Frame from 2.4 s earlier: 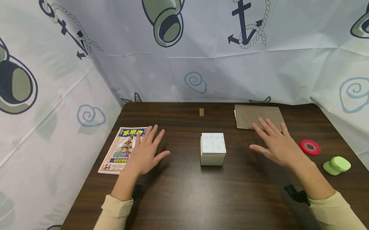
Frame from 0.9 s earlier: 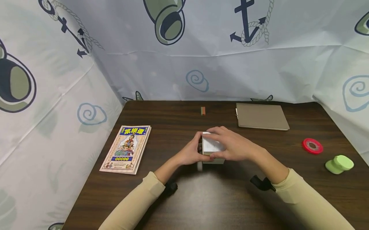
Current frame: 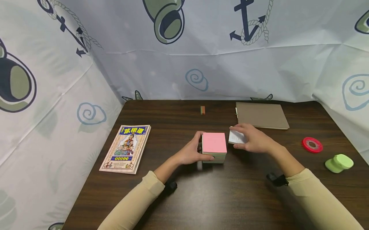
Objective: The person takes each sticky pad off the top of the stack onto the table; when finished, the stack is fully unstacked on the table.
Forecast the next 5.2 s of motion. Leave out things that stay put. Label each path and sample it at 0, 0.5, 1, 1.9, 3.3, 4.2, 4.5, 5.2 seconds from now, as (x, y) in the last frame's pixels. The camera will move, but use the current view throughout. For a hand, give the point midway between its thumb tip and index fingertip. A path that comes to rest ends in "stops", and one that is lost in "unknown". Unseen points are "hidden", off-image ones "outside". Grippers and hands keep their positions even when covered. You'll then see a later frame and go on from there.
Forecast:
pink sticky pad: (214, 142) (214, 142) (214, 142) (214, 143) (258, 146) (261, 143) stops
right hand: (227, 137) (225, 143) (225, 137) (202, 145) (246, 145) (240, 138) (218, 142) (201, 147)

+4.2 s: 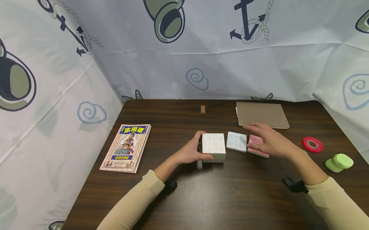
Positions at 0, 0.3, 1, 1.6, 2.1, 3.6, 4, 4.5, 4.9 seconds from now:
cream printed sticky pad: (213, 143) (213, 143) (213, 142) (238, 139) (284, 147) (286, 151) stops
white printed sticky pad: hidden hidden hidden (214, 144) (214, 144) (214, 144) (213, 144) (215, 144) (230, 143)
right hand: (240, 137) (218, 141) (201, 146) (227, 140) (271, 146) (208, 147) (201, 147) (203, 147) (218, 144)

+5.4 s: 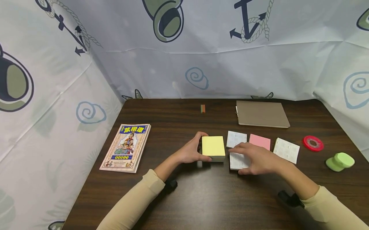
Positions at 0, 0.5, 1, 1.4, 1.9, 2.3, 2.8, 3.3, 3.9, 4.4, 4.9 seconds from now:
yellow sticky pad: (213, 146) (213, 146) (213, 146) (213, 146) (216, 146) (246, 150) (263, 166) stops
right hand: (229, 161) (226, 165) (224, 152) (205, 149) (207, 148) (236, 153) (251, 168) (251, 169) (236, 155) (204, 151) (207, 150)

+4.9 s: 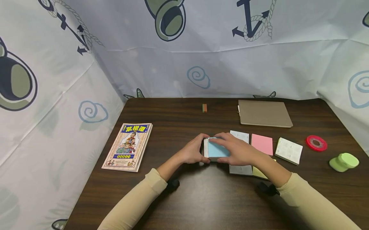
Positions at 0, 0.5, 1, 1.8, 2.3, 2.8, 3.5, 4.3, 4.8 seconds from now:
blue sticky pad: (219, 148) (262, 153) (295, 175) stops
off-white printed sticky pad: (206, 148) (206, 148) (206, 148) (206, 148) (206, 148) (206, 148) (215, 148) (243, 178) (244, 192)
right hand: (209, 150) (250, 156) (281, 176) (281, 177) (257, 162) (210, 152) (205, 151) (231, 180) (231, 196)

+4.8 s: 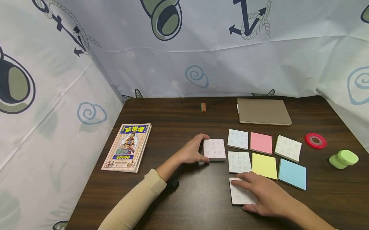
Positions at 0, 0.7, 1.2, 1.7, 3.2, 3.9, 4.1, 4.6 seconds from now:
pinkish-white printed sticky pad: (214, 149) (214, 149) (214, 149) (214, 149) (272, 193) (271, 196) stops
right hand: (231, 195) (230, 183) (212, 154) (206, 152) (262, 197) (261, 200) (258, 194) (223, 160)

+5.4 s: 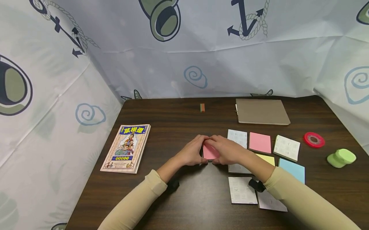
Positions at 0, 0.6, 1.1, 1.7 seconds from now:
pink sticky pad: (212, 149) (217, 148) (254, 156) (304, 204)
right hand: (203, 152) (208, 150) (243, 158) (290, 205)

